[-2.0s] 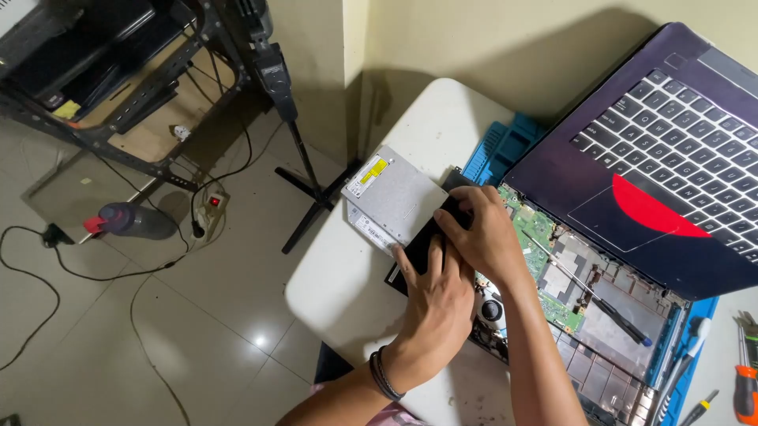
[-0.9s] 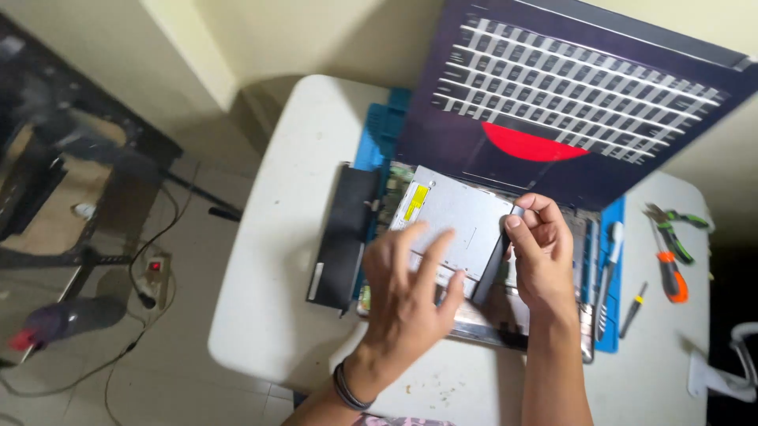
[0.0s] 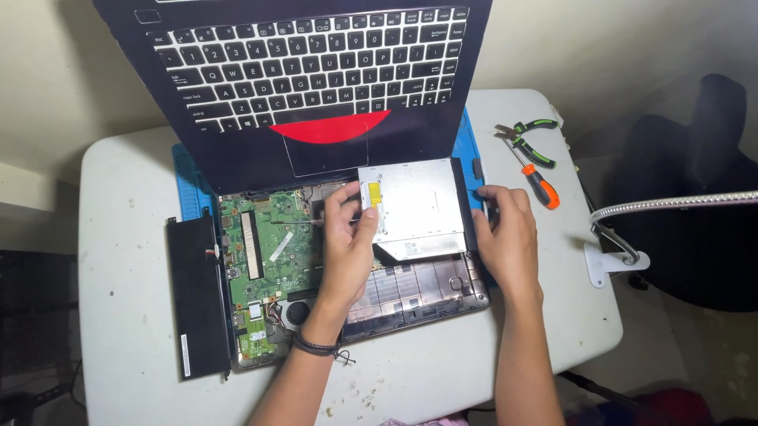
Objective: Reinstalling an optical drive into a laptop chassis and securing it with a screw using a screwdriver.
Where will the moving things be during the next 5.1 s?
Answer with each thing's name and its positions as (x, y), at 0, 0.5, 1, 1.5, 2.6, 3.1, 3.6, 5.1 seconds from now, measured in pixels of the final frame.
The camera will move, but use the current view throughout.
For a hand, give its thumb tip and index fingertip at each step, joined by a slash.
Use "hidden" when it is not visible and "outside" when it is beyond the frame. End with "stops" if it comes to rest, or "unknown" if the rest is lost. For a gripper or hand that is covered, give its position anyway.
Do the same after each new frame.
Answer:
silver optical drive: (415, 211) (392, 193) (401, 189) (432, 198) (527, 219) (532, 223) (520, 224) (520, 222)
black and white toothbrush: (483, 199) (437, 253) (392, 292) (374, 245) stops
left hand: (371, 210)/(356, 185) (340, 209)/(322, 186) (344, 211)/(324, 183) (394, 217)/(370, 184) (480, 298)/(470, 246) (499, 323)/(484, 252) (469, 277)/(465, 241) (494, 330)/(481, 267)
right hand: (480, 213)/(485, 192) (447, 234)/(444, 211) (363, 250)/(361, 233) (482, 210)/(473, 188) (572, 233)/(574, 215) (569, 237)/(581, 216) (563, 232)/(565, 213) (556, 228)/(561, 209)

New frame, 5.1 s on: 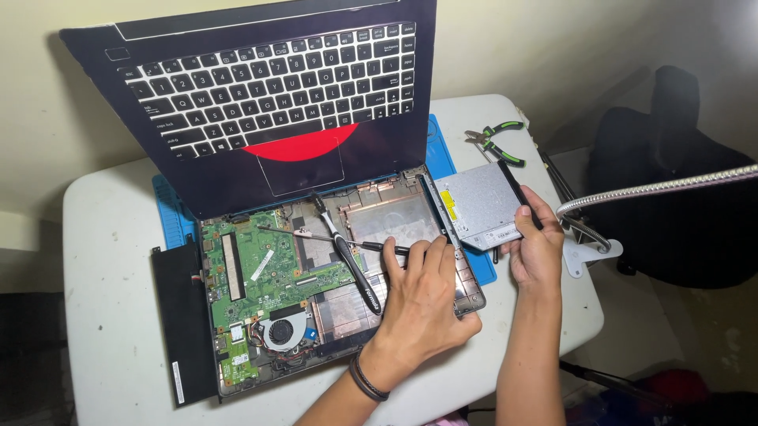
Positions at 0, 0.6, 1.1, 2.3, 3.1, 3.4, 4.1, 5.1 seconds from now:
silver optical drive: (486, 206) (481, 211) (481, 214) (483, 211) (482, 211) (485, 211) (478, 213) (474, 224)
left hand: (472, 312)/(450, 251) (472, 312)/(450, 254) (472, 314)/(447, 257) (474, 314)/(452, 278) (470, 312)/(452, 278) (472, 313)/(452, 279) (469, 284)/(436, 260) (460, 279)/(414, 222)

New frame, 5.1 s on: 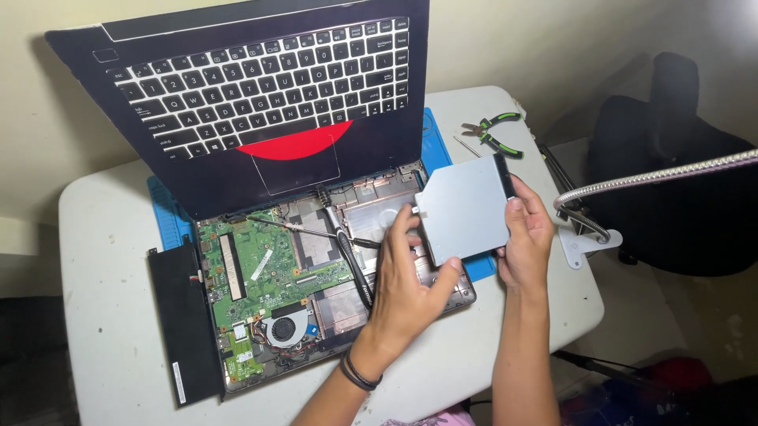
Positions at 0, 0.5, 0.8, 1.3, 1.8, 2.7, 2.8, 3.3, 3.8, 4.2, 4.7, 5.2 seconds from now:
silver optical drive: (467, 209) (496, 200) (498, 203) (478, 197) (471, 195) (470, 194) (471, 194) (474, 192) (473, 192) (467, 194) (458, 198) (458, 199)
left hand: (453, 264)/(406, 209) (450, 301)/(456, 292) (453, 297)/(458, 295) (439, 299)/(461, 301) (446, 293)/(466, 300) (441, 298)/(463, 296) (440, 294)/(457, 302) (451, 285)/(463, 309) (452, 286)/(463, 312) (458, 287)/(464, 316) (459, 286)/(465, 314) (453, 295)/(462, 299)
right hand: (514, 197)/(509, 181) (543, 201)/(543, 186) (540, 202)/(539, 187) (519, 188)/(517, 177) (514, 184)/(506, 172) (515, 183)/(506, 168) (516, 184)/(508, 169) (510, 188)/(513, 168) (504, 189)/(513, 172) (496, 194)/(499, 189) (490, 198)/(501, 188) (488, 201)/(503, 191)

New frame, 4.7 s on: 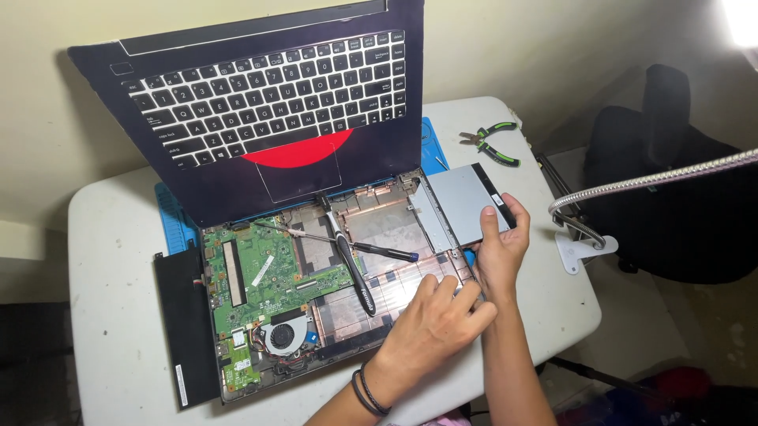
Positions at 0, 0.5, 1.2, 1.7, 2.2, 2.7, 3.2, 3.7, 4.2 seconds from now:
silver optical drive: (458, 207) (459, 208) (454, 209) (450, 209) (449, 211) (449, 211) (450, 209) (423, 217) (396, 227)
left hand: (460, 292)/(467, 320) (455, 302)/(464, 305) (467, 308)/(470, 279) (467, 306)/(475, 290) (466, 302)/(468, 299) (453, 298)/(463, 315) (456, 294)/(465, 315) stops
right hand: (490, 206)/(501, 197) (488, 209)/(503, 199) (484, 214)/(497, 201) (482, 220)/(498, 209) (502, 210)/(492, 206) (494, 208)/(493, 204) (495, 206)/(497, 202) (470, 213)/(474, 207) (447, 217)/(442, 220)

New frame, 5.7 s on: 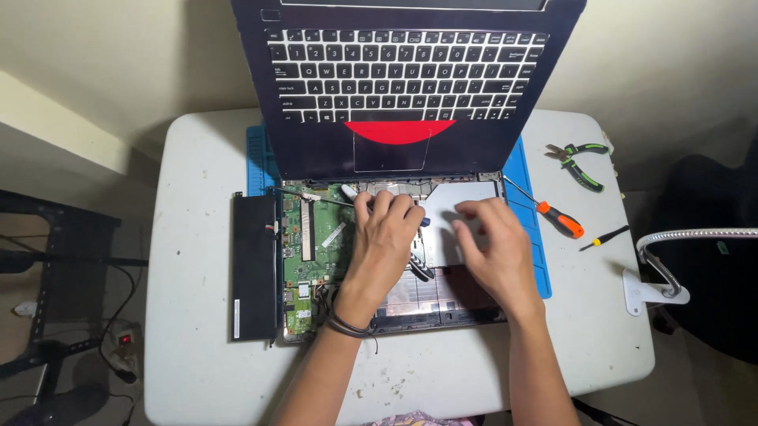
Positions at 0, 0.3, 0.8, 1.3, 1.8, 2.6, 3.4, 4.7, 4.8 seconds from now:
long black screwdriver with blue cap: (352, 205) (351, 208) (413, 205) (421, 202) (471, 199) (477, 215) (472, 226) (483, 233) (505, 228)
black and white toothbrush: (412, 260) (412, 260) (412, 260) (412, 260) (412, 260) (427, 253) (419, 234) stops
left hand: (403, 226)/(417, 220) (404, 225)/(419, 223) (332, 202)/(318, 188) (393, 206)/(343, 183) (374, 207)/(361, 179) (389, 212)/(392, 193) (403, 201)/(411, 194) (398, 209)/(403, 209) (380, 200)/(385, 200)
right hand: (459, 224)/(457, 209) (426, 229)/(415, 208) (477, 201)/(457, 203) (486, 202)/(466, 203) (523, 210)/(516, 203) (531, 235)/(525, 230) (530, 240)/(523, 236) (540, 245)/(533, 243) (570, 246)/(559, 240)

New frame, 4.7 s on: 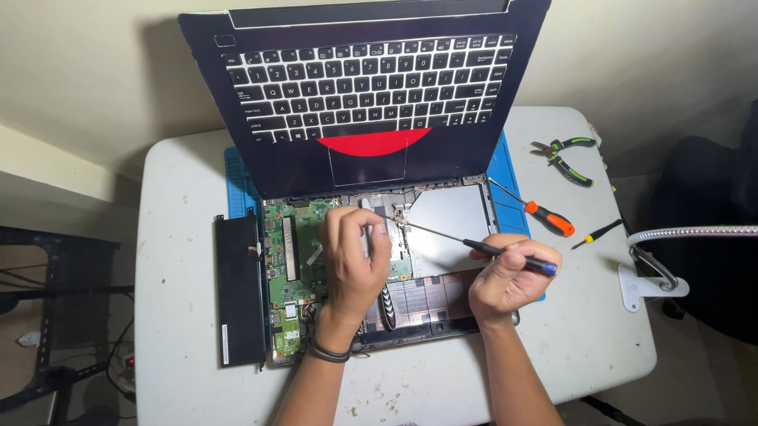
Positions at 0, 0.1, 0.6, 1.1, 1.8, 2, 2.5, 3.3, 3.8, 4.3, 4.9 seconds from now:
long black screwdriver with blue cap: (465, 243) (487, 237) (490, 232) (490, 232) (492, 230) (492, 230) (507, 235) (489, 245) (466, 195) (440, 185) (440, 183)
tiny screw: hidden hidden (356, 209) (357, 209) (364, 212) (366, 211) (381, 194) (398, 224) (398, 224) (405, 223) (405, 223)
left hand: (375, 225)/(380, 225) (355, 218)/(360, 217) (348, 214)/(355, 212) (351, 213)/(358, 213) (368, 217)/(366, 204) (367, 217)/(367, 211) (346, 212)/(353, 210) (388, 228)/(399, 228) stops
right hand: (522, 254)/(517, 250) (553, 253)/(542, 246) (555, 237)/(537, 235) (556, 238)/(542, 235) (557, 234)/(539, 232) (559, 235)/(542, 233) (580, 250)/(564, 246) (541, 258)/(530, 252) (477, 181)/(488, 153) (439, 166)/(466, 120) (469, 165)/(469, 137)

